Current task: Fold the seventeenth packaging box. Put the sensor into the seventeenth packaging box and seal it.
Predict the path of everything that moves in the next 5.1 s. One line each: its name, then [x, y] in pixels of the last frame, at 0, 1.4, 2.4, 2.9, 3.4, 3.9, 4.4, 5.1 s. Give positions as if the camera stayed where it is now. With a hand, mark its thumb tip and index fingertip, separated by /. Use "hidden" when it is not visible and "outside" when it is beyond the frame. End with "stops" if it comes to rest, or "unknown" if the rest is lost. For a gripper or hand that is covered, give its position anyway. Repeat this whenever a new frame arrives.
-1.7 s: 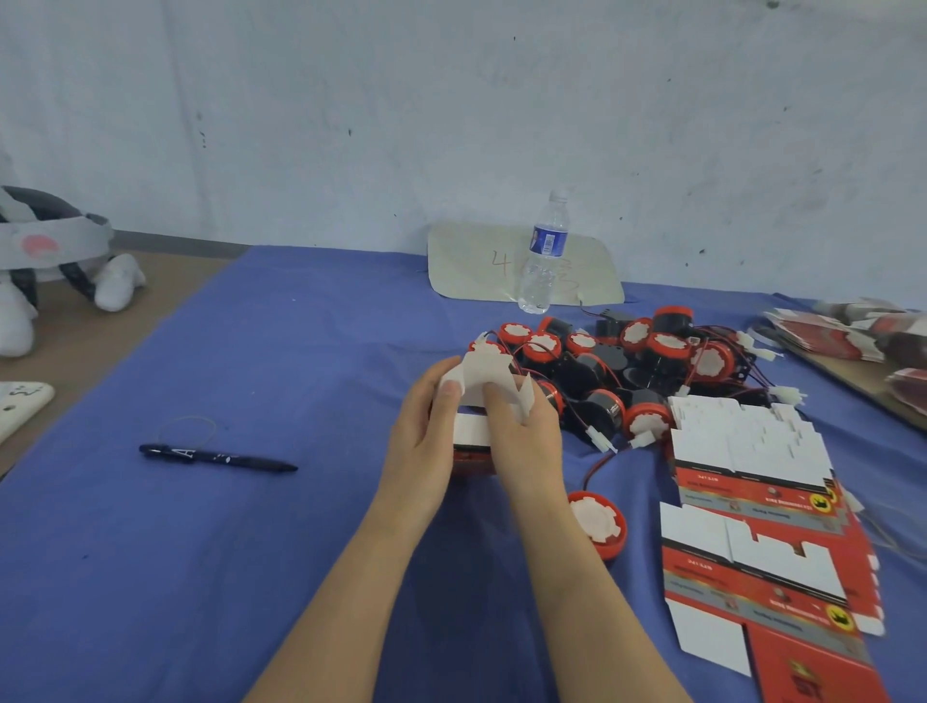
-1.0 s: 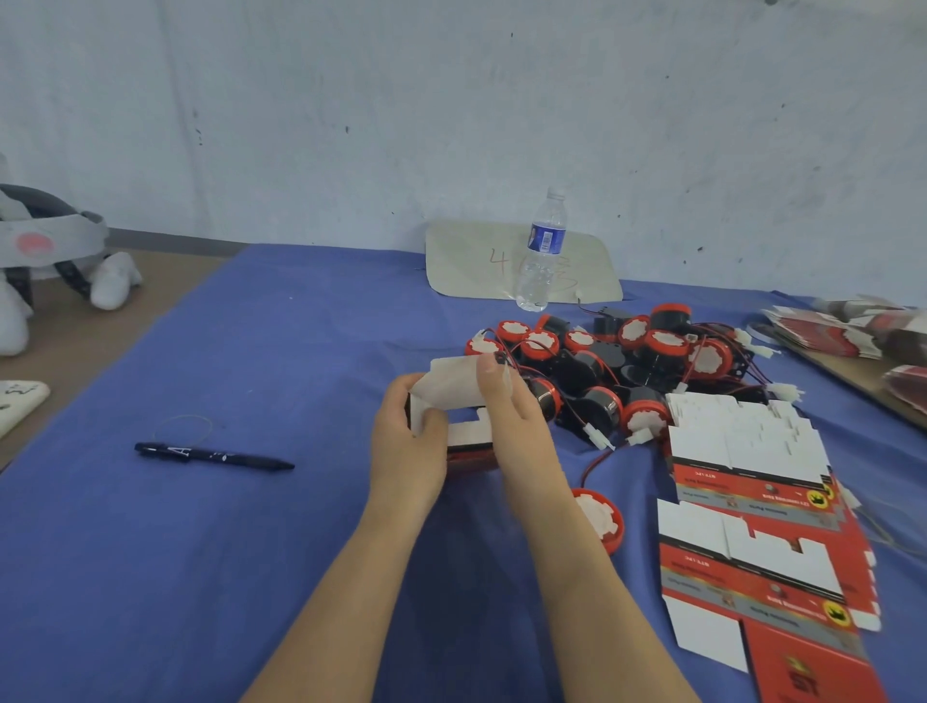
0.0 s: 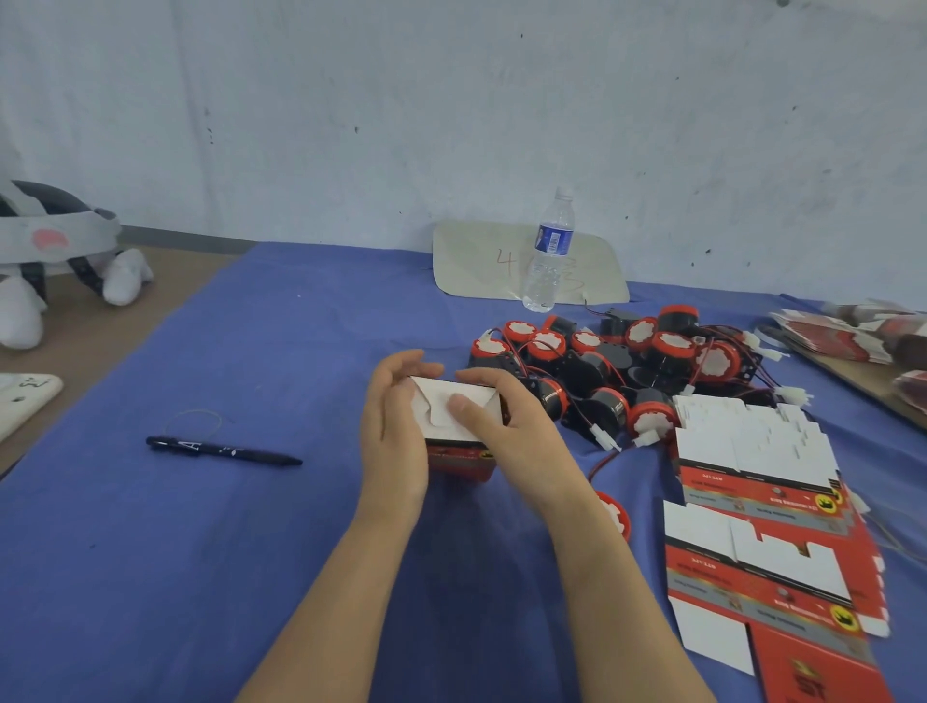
red and white packaging box: [458, 426] [452, 420] [442, 400] [439, 410] [439, 424] [442, 440] [448, 437] [438, 444]
round red and black sensor with cable: [547, 396] [547, 396] [547, 396] [547, 396] [531, 396] [526, 388] [552, 345] [445, 385]
left hand: [402, 386]/[428, 359] [380, 363]/[415, 357] [354, 354]/[415, 388] [417, 426]/[429, 414] [379, 420]/[349, 382] [395, 393]/[407, 401] [397, 410]/[405, 380] [389, 385]/[416, 377]
right hand: [449, 396]/[451, 379] [491, 351]/[467, 341] [455, 407]/[483, 352] [471, 417]/[476, 379] [517, 412]/[541, 375] [521, 409]/[529, 382] [579, 330]/[553, 316] [435, 385]/[464, 342]

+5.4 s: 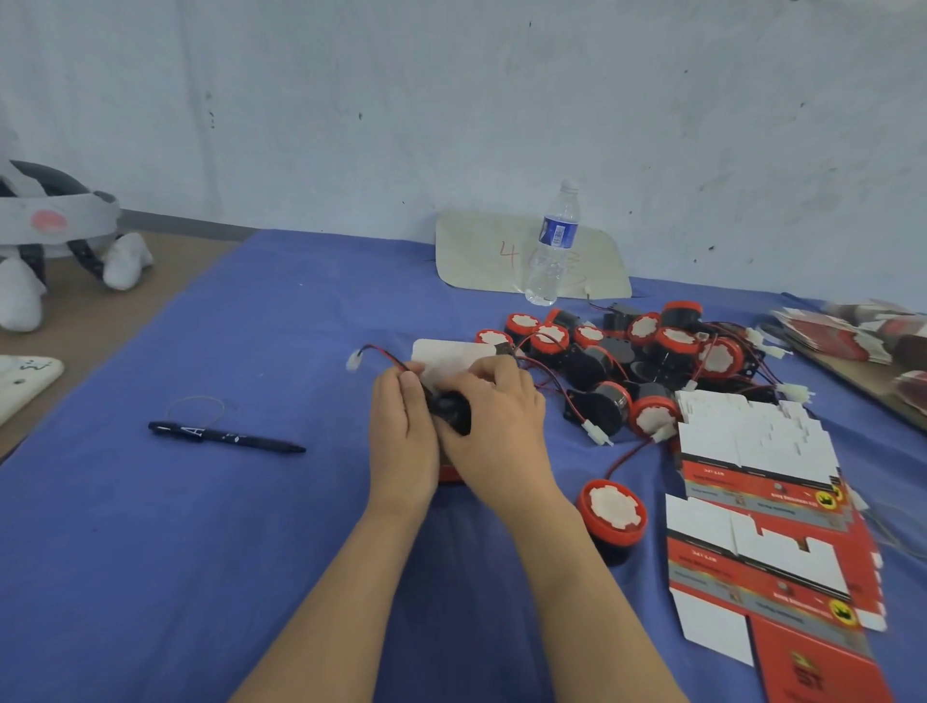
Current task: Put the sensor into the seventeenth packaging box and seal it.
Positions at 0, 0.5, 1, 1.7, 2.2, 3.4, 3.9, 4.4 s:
red and white packaging box: [446, 435] [466, 416] [459, 427] [456, 445] [461, 425] [477, 426] [473, 414] [477, 415]
round red and black sensor with cable: [450, 407] [511, 362] [441, 373] [455, 400] [464, 409] [464, 427] stops
left hand: [407, 374]/[430, 372] [424, 376]/[440, 374] [402, 376]/[427, 361] [419, 398]/[447, 373] [455, 387]/[455, 370] [459, 418]/[446, 406] [472, 410]/[445, 414] [471, 411]/[442, 419]
right hand: [429, 402]/[438, 378] [544, 329]/[540, 354] [481, 376]/[474, 376] [464, 399]/[455, 367] [478, 419]/[460, 404] [515, 376]/[513, 363] [513, 386]/[503, 380] [515, 374]/[511, 343]

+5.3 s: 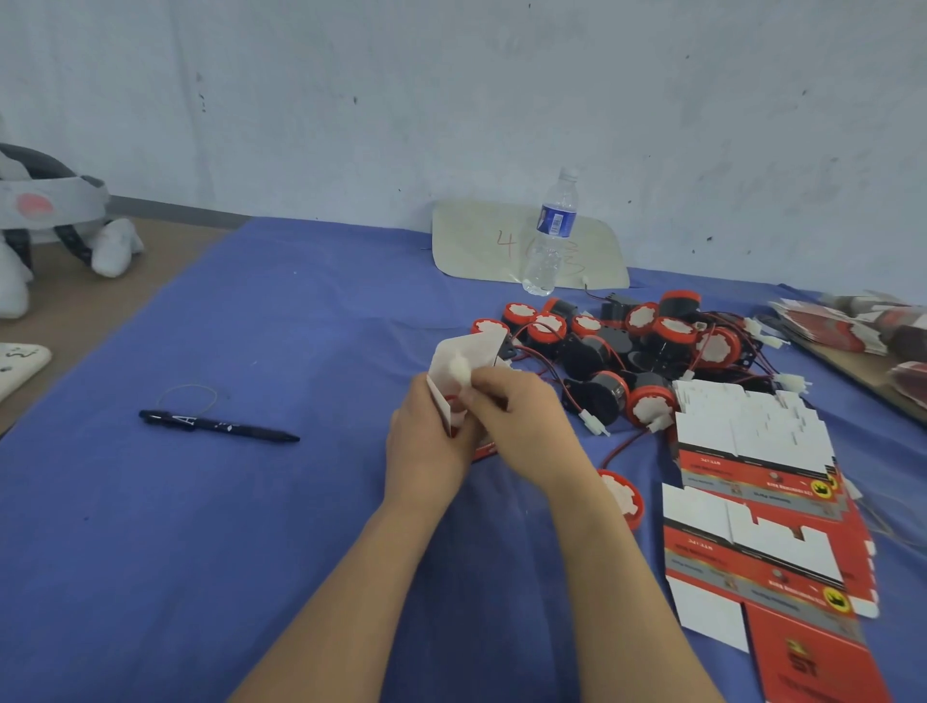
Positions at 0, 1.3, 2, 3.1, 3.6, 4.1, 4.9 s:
red and white packaging box: [459, 403] [470, 406] [469, 387] [475, 417] [472, 419] [483, 420] [480, 413]
round red and black sensor with cable: [456, 412] [466, 415] [465, 411] [465, 414] [471, 417] [480, 420] hidden
left hand: [473, 408]/[451, 392] [474, 405]/[449, 398] [472, 398]/[436, 378] [444, 397]/[434, 376] [453, 390]/[443, 364] [457, 403]/[459, 381] [485, 398]/[485, 393]
right hand: [469, 390]/[459, 407] [511, 411]/[492, 408] [488, 417]/[487, 403] [555, 354]/[543, 353] [492, 393]/[495, 364] [527, 388]/[530, 343] [485, 358]/[488, 341]

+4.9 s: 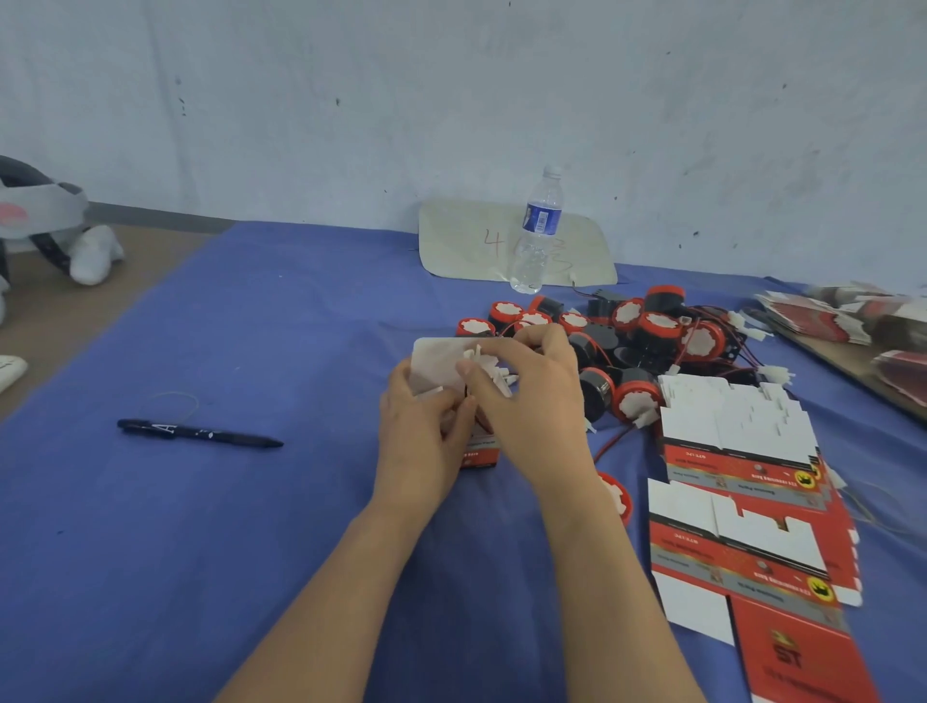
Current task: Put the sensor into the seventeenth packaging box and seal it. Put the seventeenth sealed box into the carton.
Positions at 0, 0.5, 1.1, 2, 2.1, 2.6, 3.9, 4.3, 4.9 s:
red and white packaging box: [463, 413] [467, 413] [458, 392] [457, 426] [458, 426] [455, 436] [452, 437] [453, 438] outside
left hand: [469, 398]/[470, 393] [454, 407]/[472, 404] [453, 404]/[463, 406] [415, 407]/[428, 384] [412, 405]/[429, 392] [416, 409]/[455, 413] [438, 419]/[459, 390] [446, 411]/[401, 376] outside
right hand: [466, 358]/[470, 341] [499, 376]/[504, 372] [482, 387]/[482, 385] [472, 399]/[459, 383] [490, 396]/[489, 382] [458, 440]/[458, 386] [472, 414]/[480, 418] [474, 426]/[485, 448] outside

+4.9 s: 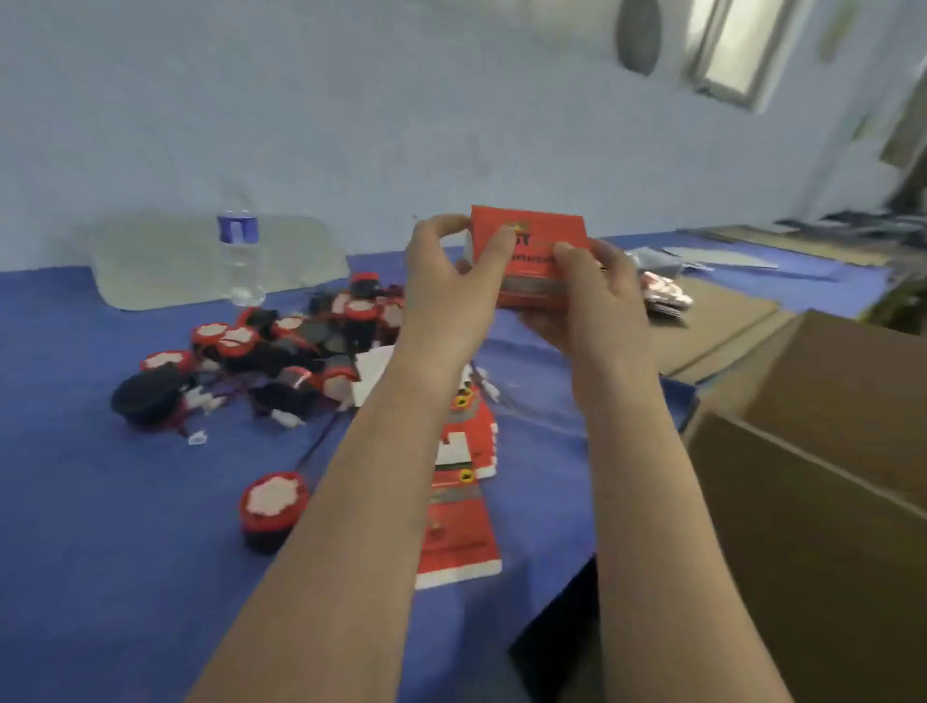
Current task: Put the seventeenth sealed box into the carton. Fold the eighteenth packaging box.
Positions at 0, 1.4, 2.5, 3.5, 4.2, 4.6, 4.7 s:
red and white packaging box: [453, 500] [421, 400] [124, 410] [145, 420] [128, 432] [117, 440] [141, 436]
left hand: [500, 224]/[469, 213] [365, 366]/[359, 371] [14, 388]/[14, 372] [8, 394]/[21, 378] [52, 435]/[43, 405] [42, 438]/[29, 404] [64, 437]/[62, 401]
right hand: [558, 245]/[566, 237] [460, 396]/[469, 380] [127, 383]/[121, 356] [151, 400]/[147, 364] [115, 416]/[96, 356] [105, 425]/[86, 384] [138, 422]/[109, 389]

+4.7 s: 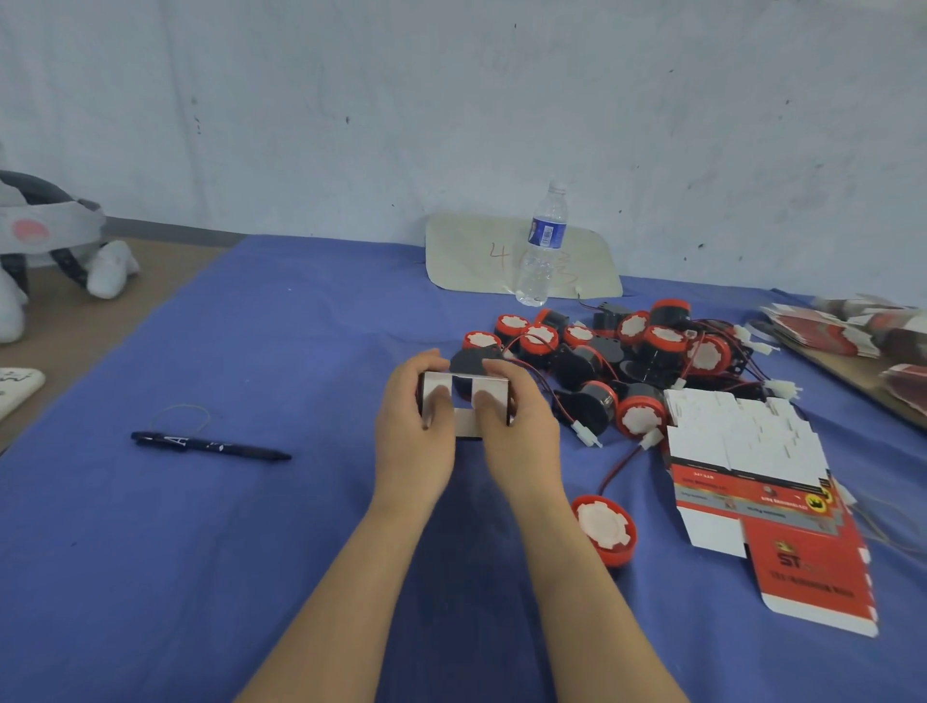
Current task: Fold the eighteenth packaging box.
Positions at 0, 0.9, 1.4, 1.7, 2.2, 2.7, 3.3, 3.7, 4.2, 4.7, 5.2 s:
red and white packaging box: [465, 404] [454, 405] [457, 405] [457, 403] [430, 399] [439, 408] [450, 432] [453, 432] [463, 438] [462, 379] [439, 365]
left hand: [435, 389]/[448, 359] [407, 373]/[444, 351] [418, 378]/[455, 363] [414, 377]/[444, 356] [405, 362]/[402, 368] [412, 383]/[398, 386] [372, 416]/[377, 385] [413, 354]/[409, 423] [429, 372]/[435, 392] [406, 349]/[430, 369] [389, 338]/[452, 327]
right hand: [484, 395]/[476, 359] [456, 397]/[456, 367] [468, 397]/[465, 366] [466, 398]/[459, 366] [455, 374]/[459, 358] [455, 418]/[464, 391] [507, 413]/[514, 401] [496, 375]/[484, 422] [488, 377]/[476, 389] [509, 384]/[518, 358] [474, 400]/[458, 375]

